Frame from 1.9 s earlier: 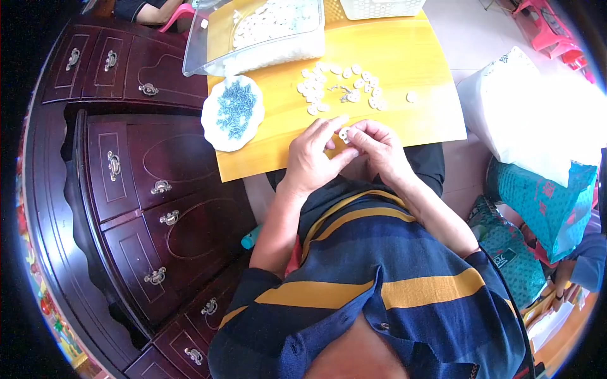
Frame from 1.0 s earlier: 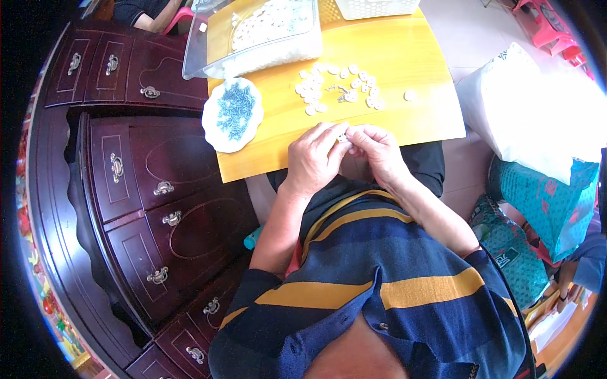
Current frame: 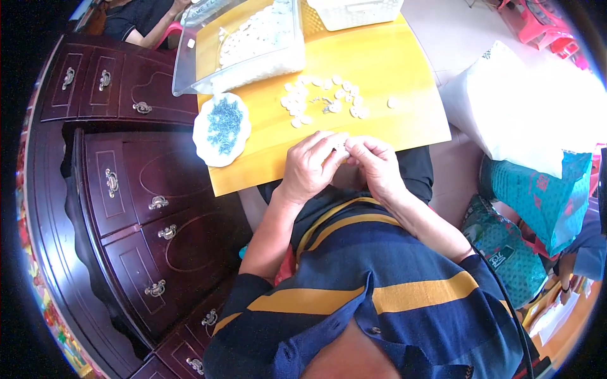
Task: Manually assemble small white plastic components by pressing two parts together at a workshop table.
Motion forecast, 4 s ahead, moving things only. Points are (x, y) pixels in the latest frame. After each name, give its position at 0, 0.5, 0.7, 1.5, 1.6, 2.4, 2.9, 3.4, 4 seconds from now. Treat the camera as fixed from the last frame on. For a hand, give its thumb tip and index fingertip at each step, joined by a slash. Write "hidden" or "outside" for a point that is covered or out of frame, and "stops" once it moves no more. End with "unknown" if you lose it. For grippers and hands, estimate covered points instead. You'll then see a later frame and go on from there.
white oval plastic assembly: (340, 147) (340, 146) hidden hidden hidden hidden (402, 105) stops
white oval plastic base: hidden hidden hidden hidden hidden (341, 93) (348, 110) (356, 130) (343, 143)
left hand: (343, 149)/(343, 138) (344, 150)/(341, 139) (338, 144)/(332, 127) (331, 130)/(330, 111) (332, 130)/(331, 112) (334, 137)/(332, 132) (331, 142)/(328, 141) (332, 149)/(334, 142) (323, 145)/(324, 141)
right hand: (350, 144)/(343, 145) (349, 144)/(344, 149) (373, 130)/(374, 133) (368, 103)/(371, 102) (360, 101)/(362, 99) (349, 98)/(353, 94) (369, 126)/(367, 118) (360, 130)/(353, 122) (346, 145)/(340, 136)

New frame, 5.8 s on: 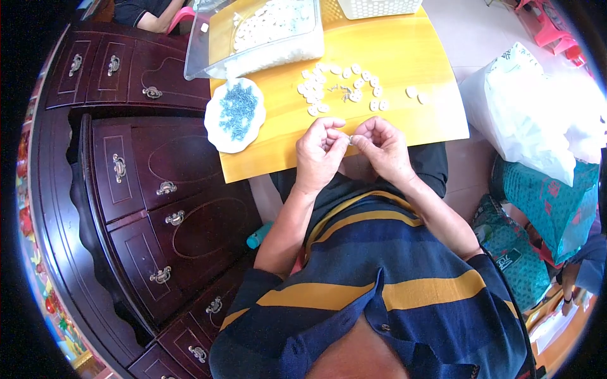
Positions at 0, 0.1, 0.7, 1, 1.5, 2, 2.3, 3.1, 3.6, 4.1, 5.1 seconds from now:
white oval plastic base: (352, 139) (351, 140) (374, 122) (374, 122) (367, 125) (362, 124) (376, 119) (361, 135) (360, 129) (364, 127) (356, 126)
white oval plastic cap: (322, 108) (322, 108) hidden hidden hidden hidden (339, 117) (336, 130) (349, 126) stops
left hand: (346, 138)/(341, 123) (345, 138)/(340, 122) (323, 111)/(324, 100) (326, 113)/(322, 109) (339, 123)/(337, 118) (330, 127)/(330, 121) (338, 119)/(342, 113) (339, 136)/(337, 119) (351, 133)/(352, 116) (358, 130)/(362, 117) (358, 131)/(358, 113)
right hand: (354, 138)/(357, 136) (353, 139)/(356, 136) (377, 120)/(373, 117) (377, 120)/(373, 120) (371, 123)/(367, 123) (364, 124)/(360, 125) (376, 119)/(372, 117) (365, 132)/(361, 131) (365, 127)/(362, 126) (368, 126)/(364, 122) (363, 120)/(356, 125)

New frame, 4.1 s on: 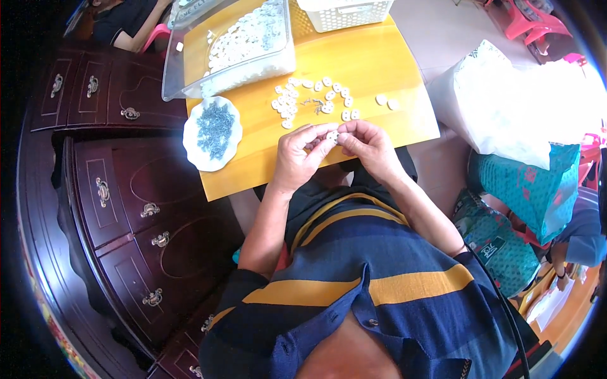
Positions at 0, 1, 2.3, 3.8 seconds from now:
white oval plastic base: (337, 137) (329, 138) (388, 111) (390, 113)
white oval plastic cap: (331, 136) (327, 139) (388, 111) (390, 113)
left hand: (331, 141)/(334, 128) (331, 141)/(331, 125) (312, 126)/(309, 108) (318, 131)/(316, 127)
right hand: (340, 136)/(337, 133) (335, 131)/(329, 137) (391, 108)/(395, 108) (338, 103)/(334, 99)

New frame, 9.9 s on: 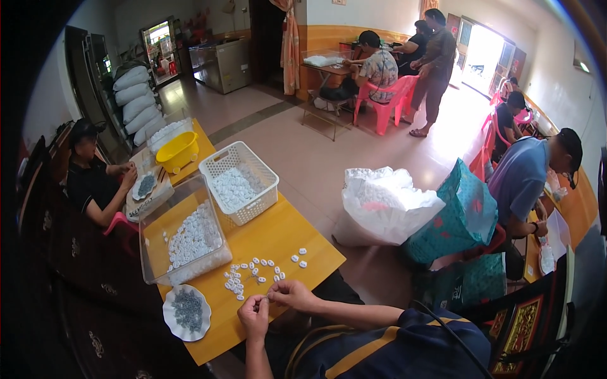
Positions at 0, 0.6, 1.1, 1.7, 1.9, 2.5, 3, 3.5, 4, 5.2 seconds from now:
left hand: (264, 299)/(265, 300) (264, 299)/(264, 301) (264, 299)/(264, 301) (264, 300)/(263, 303) (263, 301)/(261, 305) (260, 302)/(260, 304) (261, 306)/(261, 308) (263, 305)/(263, 307) (262, 303)/(261, 306) (242, 313)/(242, 315)

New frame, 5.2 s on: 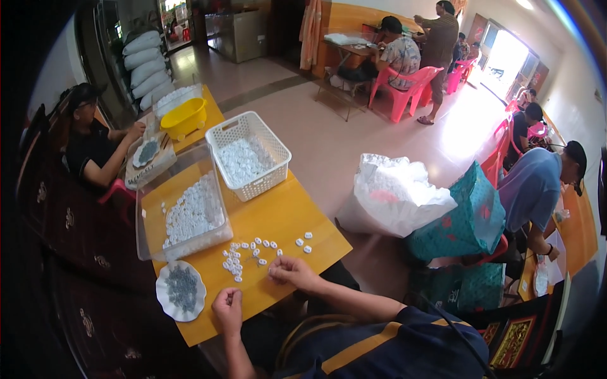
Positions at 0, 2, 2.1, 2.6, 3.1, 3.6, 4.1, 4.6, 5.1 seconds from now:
white oval plastic cap: (238, 279) (256, 279) (255, 279) (253, 278) (254, 278) (259, 277) (263, 278) stops
left hand: (239, 290)/(238, 292) (259, 280)/(256, 273) (258, 280)/(255, 274) (255, 279)/(254, 273) (258, 279)/(255, 272) (262, 282)/(258, 271) (265, 282)/(262, 272) (269, 282)/(266, 273) (272, 284)/(268, 273)

